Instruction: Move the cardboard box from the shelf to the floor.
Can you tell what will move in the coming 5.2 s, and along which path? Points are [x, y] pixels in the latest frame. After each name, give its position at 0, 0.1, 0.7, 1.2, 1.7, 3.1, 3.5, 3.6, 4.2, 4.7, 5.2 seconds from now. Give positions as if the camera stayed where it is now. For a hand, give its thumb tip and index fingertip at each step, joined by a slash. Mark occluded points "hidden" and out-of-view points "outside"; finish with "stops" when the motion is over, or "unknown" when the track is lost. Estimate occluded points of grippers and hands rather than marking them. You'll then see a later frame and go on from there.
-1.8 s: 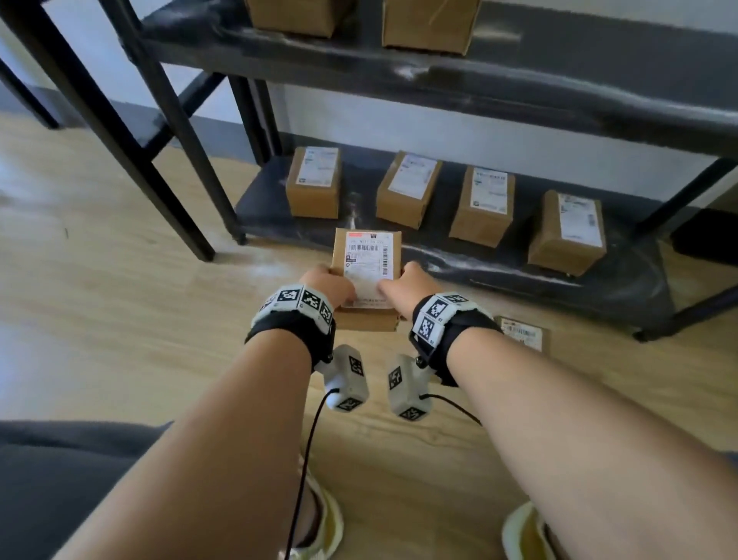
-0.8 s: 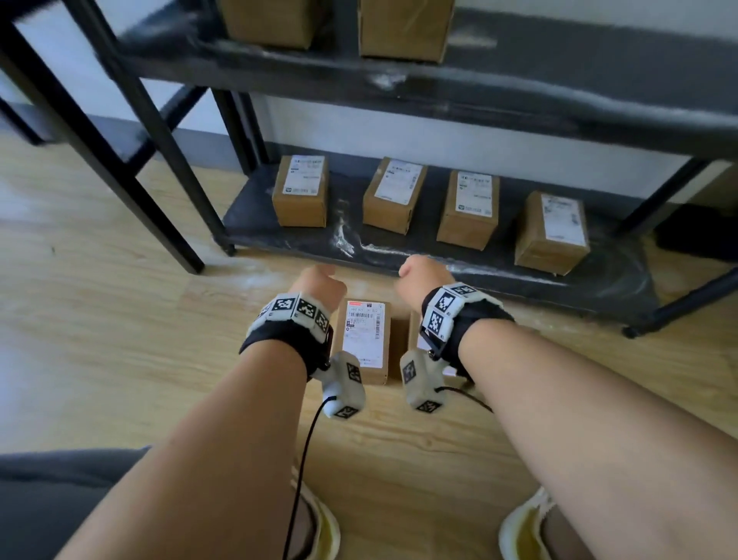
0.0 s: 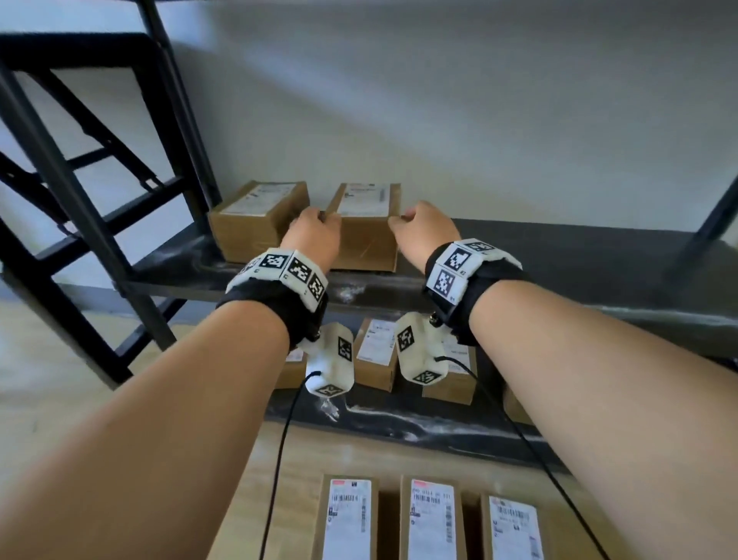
cardboard box with white label: [364, 224] [365, 224] [368, 218] [273, 254] [226, 408] [284, 504] stops
cardboard box with white label: [258, 218] [258, 218] [258, 218] [258, 218] [258, 218] [258, 218] [258, 218] [258, 218] [256, 217] [215, 217] [112, 345]
left hand: [327, 212]/[318, 216] [317, 214]/[312, 212] [334, 221]/[332, 219] [229, 271]/[218, 267] [180, 446]/[177, 433] [239, 480]/[242, 474] [186, 338]/[202, 326] [179, 310]/[196, 301] [210, 220]/[219, 226] [171, 207]/[172, 227] [65, 382]/[76, 368]
right hand: [393, 213]/[400, 226] [393, 204]/[401, 230] [393, 185]/[394, 220] [303, 279]/[319, 256] [245, 444]/[261, 417] [291, 476]/[288, 493] [277, 338]/[284, 340] [269, 312]/[281, 309] [262, 204]/[279, 224] [246, 208]/[255, 223] [115, 348]/[148, 345]

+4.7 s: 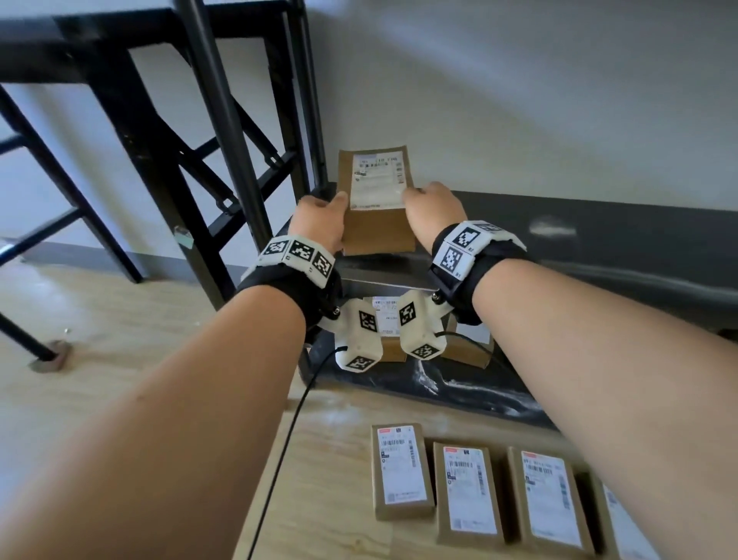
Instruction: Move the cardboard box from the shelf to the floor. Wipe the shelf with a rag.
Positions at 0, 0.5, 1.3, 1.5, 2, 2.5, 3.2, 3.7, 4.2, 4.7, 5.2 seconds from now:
cardboard box with white label: [376, 199] [314, 313] [320, 457] [323, 462] [322, 473] [322, 473] [322, 473] [322, 473] [322, 473] [322, 473] hidden
gray-green rag: hidden hidden hidden hidden hidden hidden outside outside outside [440, 156] [644, 253]
left hand: [345, 189]/[340, 208] [275, 356]/[269, 342] [297, 480]/[299, 476] [298, 483]/[302, 481] [304, 466]/[306, 445] [266, 327]/[273, 295] outside outside outside [364, 204]/[371, 167] [565, 277]/[570, 239]
right hand: [412, 190]/[416, 205] [326, 327]/[344, 324] [335, 463]/[339, 462] [344, 473]/[347, 468] [359, 454]/[359, 455] [355, 313]/[351, 307] outside outside outside [489, 156]/[469, 157] [717, 264]/[690, 260]

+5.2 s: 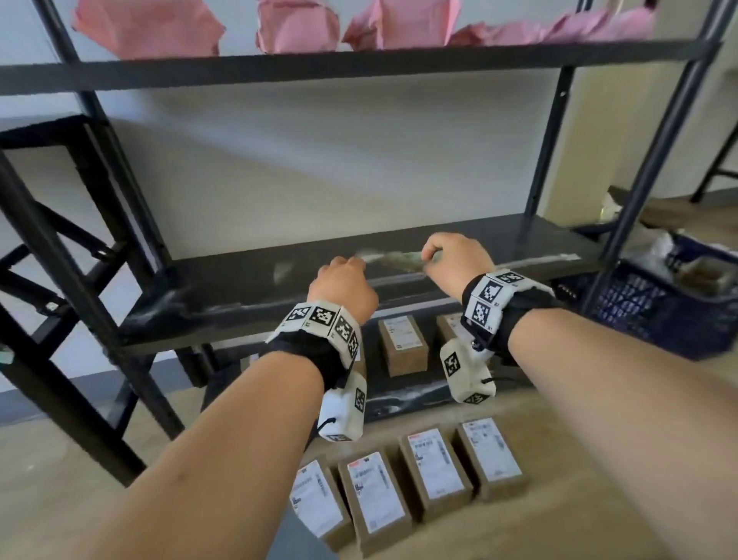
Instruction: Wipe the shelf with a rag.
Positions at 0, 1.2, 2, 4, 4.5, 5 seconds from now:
gray-green rag: [395, 261] [572, 239] [558, 232] [509, 212] [511, 221] [514, 232]
left hand: [359, 288]/[359, 263] [542, 245]/[530, 235] [517, 255]/[506, 248] [494, 245]/[495, 249] [496, 241]/[495, 246] [508, 242]/[498, 248]
right hand: [433, 257]/[421, 259] [582, 235]/[577, 244] [576, 236]/[565, 228] [523, 211]/[522, 214] unknown

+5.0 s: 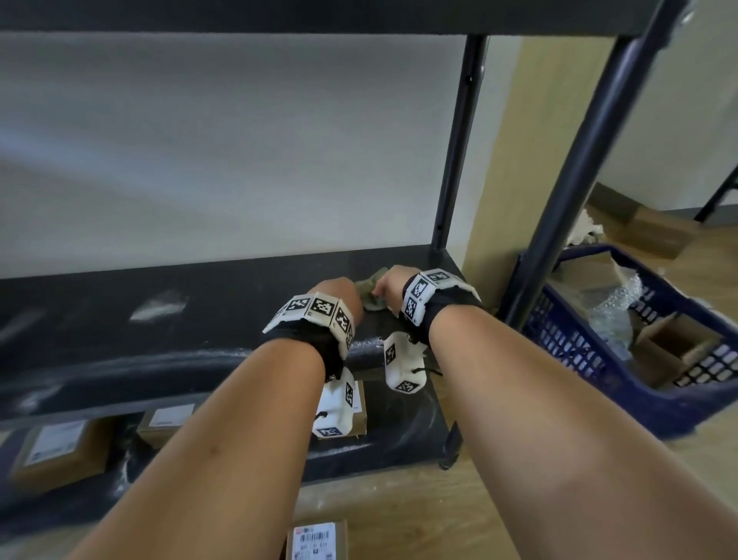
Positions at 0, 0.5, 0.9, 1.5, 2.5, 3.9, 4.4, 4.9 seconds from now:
gray-green rag: [371, 290] [407, 300] [375, 325] [401, 325] [319, 319] [308, 265] [357, 239] [303, 256]
left hand: [345, 312]/[337, 316] [327, 334]/[331, 318] [313, 349]/[316, 326] [279, 363]/[288, 337] [232, 364]/[243, 337] [269, 316]/[271, 324] [267, 300]/[264, 311] [263, 297]/[263, 303]
right hand: [383, 291]/[381, 287] [417, 300]/[428, 304] [397, 331]/[401, 331] [403, 330]/[416, 339] [323, 313]/[337, 327] [313, 264]/[323, 267] [355, 249]/[362, 245] [312, 255]/[315, 252]

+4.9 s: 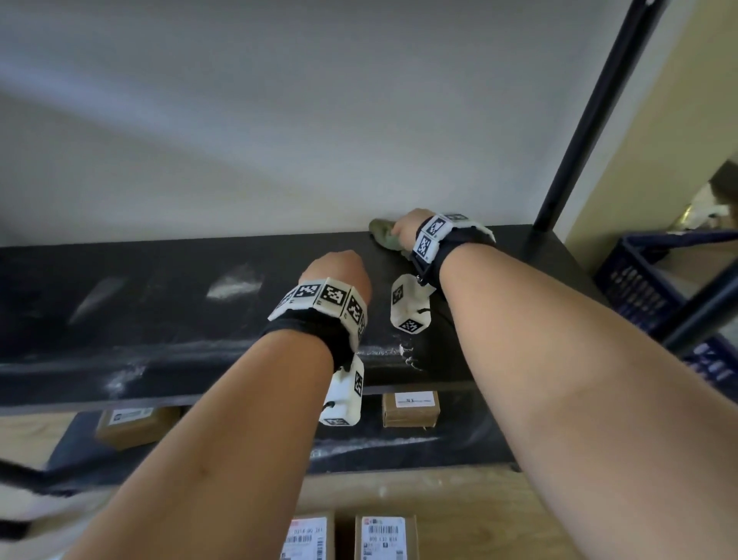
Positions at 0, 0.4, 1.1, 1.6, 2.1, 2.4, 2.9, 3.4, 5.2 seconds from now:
gray-green rag: [384, 233] [376, 270] [437, 331] [347, 317] [392, 310] [331, 308] [277, 311] [332, 275] [275, 241]
left hand: [350, 281]/[347, 288] [334, 295]/[330, 301] [305, 361]/[312, 336] [251, 364]/[265, 326] [202, 363]/[221, 327] [199, 351]/[221, 319] [183, 345]/[206, 316] [242, 335]/[239, 321] [218, 288]/[229, 272]
right hand: [397, 232]/[397, 228] [393, 268]/[392, 257] [440, 325]/[462, 354] [352, 324]/[362, 337] [395, 324]/[410, 329] [329, 324]/[348, 319] [277, 304]/[299, 327] [331, 261]/[347, 295] [290, 247]/[301, 242]

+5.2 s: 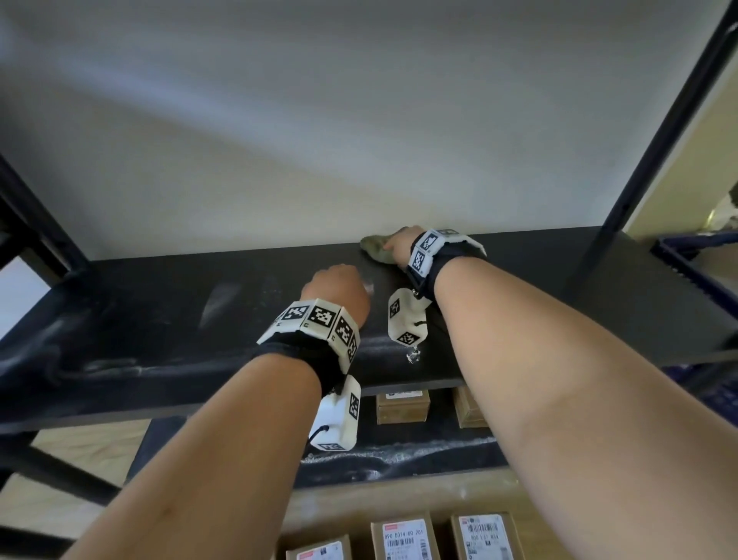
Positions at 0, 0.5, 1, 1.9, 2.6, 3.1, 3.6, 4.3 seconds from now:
gray-green rag: [377, 246] [375, 300] [429, 314] [394, 299] [370, 328] [328, 340] [364, 284] [284, 296]
left hand: [352, 287]/[350, 273] [322, 337]/[327, 316] [298, 379]/[306, 346] [229, 365]/[247, 334] [253, 374]/[263, 342] [214, 378]/[239, 343] [226, 351]/[235, 334] [237, 332]/[239, 328]
right hand: [397, 250]/[398, 247] [376, 301]/[386, 307] [418, 310]/[452, 325] [400, 300]/[416, 310] [374, 337]/[397, 347] [325, 340]/[339, 359] [364, 288]/[384, 306] [286, 299]/[316, 310]

